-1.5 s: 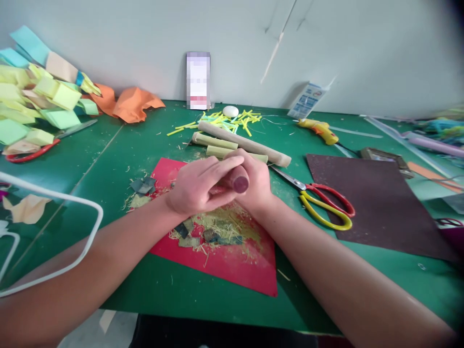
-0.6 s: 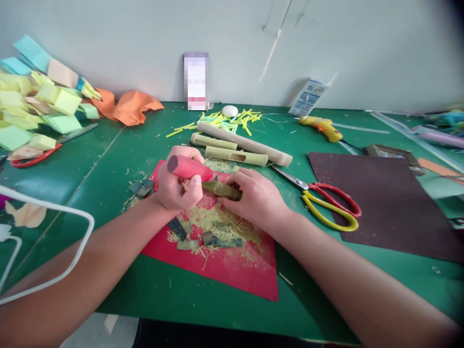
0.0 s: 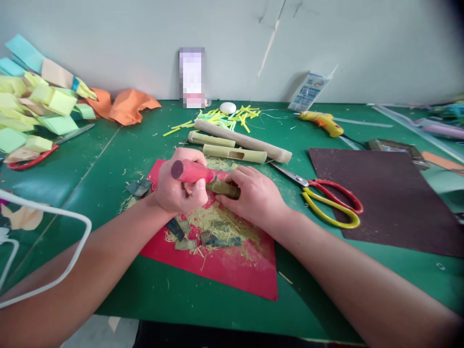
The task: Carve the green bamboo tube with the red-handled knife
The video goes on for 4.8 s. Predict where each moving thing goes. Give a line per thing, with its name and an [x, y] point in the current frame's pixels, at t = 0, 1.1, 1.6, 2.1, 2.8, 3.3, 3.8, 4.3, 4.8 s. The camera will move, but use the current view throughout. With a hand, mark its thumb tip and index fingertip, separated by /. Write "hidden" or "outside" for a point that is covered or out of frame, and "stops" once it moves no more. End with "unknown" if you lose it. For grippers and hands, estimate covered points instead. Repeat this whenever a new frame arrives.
red-handled knife: [199, 174] [203, 164] [201, 162] [205, 163] [202, 164] [200, 161] [201, 162] stops
left hand: [206, 178]/[205, 169] [223, 167]/[216, 178] [219, 167]/[214, 178] [222, 169]/[215, 179] [219, 167]/[216, 176] [216, 169]/[213, 178] [218, 166]/[215, 177] stops

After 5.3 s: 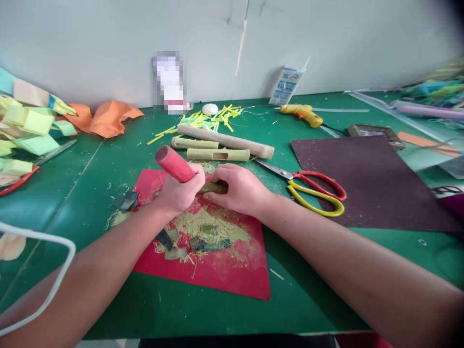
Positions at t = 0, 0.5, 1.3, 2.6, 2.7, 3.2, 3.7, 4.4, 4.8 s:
left hand: [202, 174]/[194, 185] [202, 168]/[199, 180] [204, 168]/[200, 179] [208, 178]/[197, 188] [203, 174]/[197, 186] [206, 170]/[202, 181] [202, 171]/[199, 183] [208, 177]/[199, 188] [205, 169]/[203, 182]

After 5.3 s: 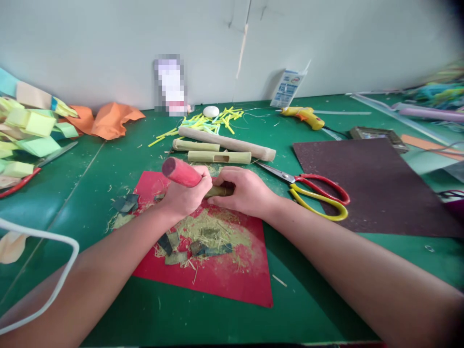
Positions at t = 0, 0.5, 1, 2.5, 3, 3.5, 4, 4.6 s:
red-handled knife: [189, 177] [188, 173] [192, 180] [191, 178] [185, 172] [185, 176] [191, 186] [192, 180]
left hand: [210, 181]/[202, 191] [206, 173]/[202, 185] [210, 184]/[201, 195] [217, 172]/[207, 189] [203, 171]/[202, 180] [205, 171]/[206, 182] [210, 177]/[208, 187] [210, 174]/[206, 186]

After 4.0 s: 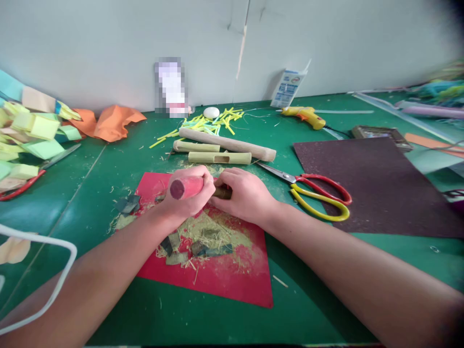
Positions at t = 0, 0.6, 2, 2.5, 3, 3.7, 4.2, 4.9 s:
red-handled knife: [191, 187] [192, 180] [180, 179] [182, 176] [184, 173] [187, 177] [182, 170] [182, 168]
left hand: [210, 178]/[207, 188] [210, 175]/[206, 187] [203, 181]/[197, 194] [203, 178]/[199, 189] [204, 174]/[202, 185] [206, 182]/[199, 193] [203, 178]/[197, 188] [204, 169]/[200, 180]

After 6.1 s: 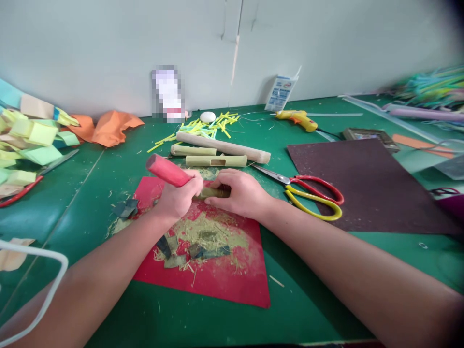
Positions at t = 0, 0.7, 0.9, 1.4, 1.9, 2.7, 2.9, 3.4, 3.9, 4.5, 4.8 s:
red-handled knife: [178, 177] [184, 177] [186, 178] [181, 180] [184, 179] [180, 178] [182, 180] [188, 188] [184, 179] [179, 177] [179, 180]
left hand: [200, 183]/[194, 194] [203, 176]/[200, 188] [203, 178]/[200, 188] [202, 177]/[200, 189] [203, 178]/[200, 188] [200, 179]/[199, 189] [202, 178]/[199, 190] [208, 180]/[204, 190] [203, 177]/[199, 189] stops

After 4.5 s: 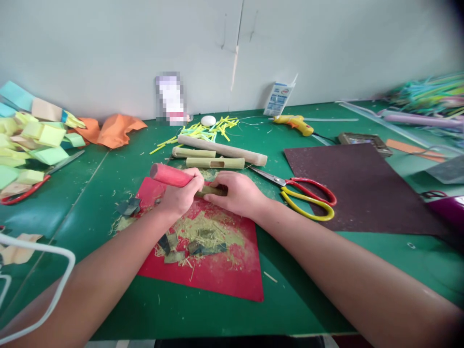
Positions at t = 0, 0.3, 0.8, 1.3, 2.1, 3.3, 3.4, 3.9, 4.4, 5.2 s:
red-handled knife: [179, 178] [179, 180] [189, 183] [186, 183] [186, 177] [185, 176] [180, 181] [180, 179] [225, 188] [232, 175]
left hand: [199, 181]/[196, 190] [201, 178]/[197, 190] [207, 179]/[203, 189] [206, 179]/[201, 190] [204, 176]/[201, 186] [203, 184]/[194, 194] [200, 183]/[193, 195] [200, 169]/[201, 164] [204, 184]/[211, 163] [205, 200]/[201, 195]
right hand: [206, 197]/[214, 194] [209, 201]/[212, 192] [207, 197]/[215, 196] [207, 198]/[216, 199] [206, 198]/[214, 198] [207, 201]/[213, 197] [209, 201]/[213, 196] [208, 200]/[208, 184] [216, 193]/[211, 177] [204, 178]/[213, 181]

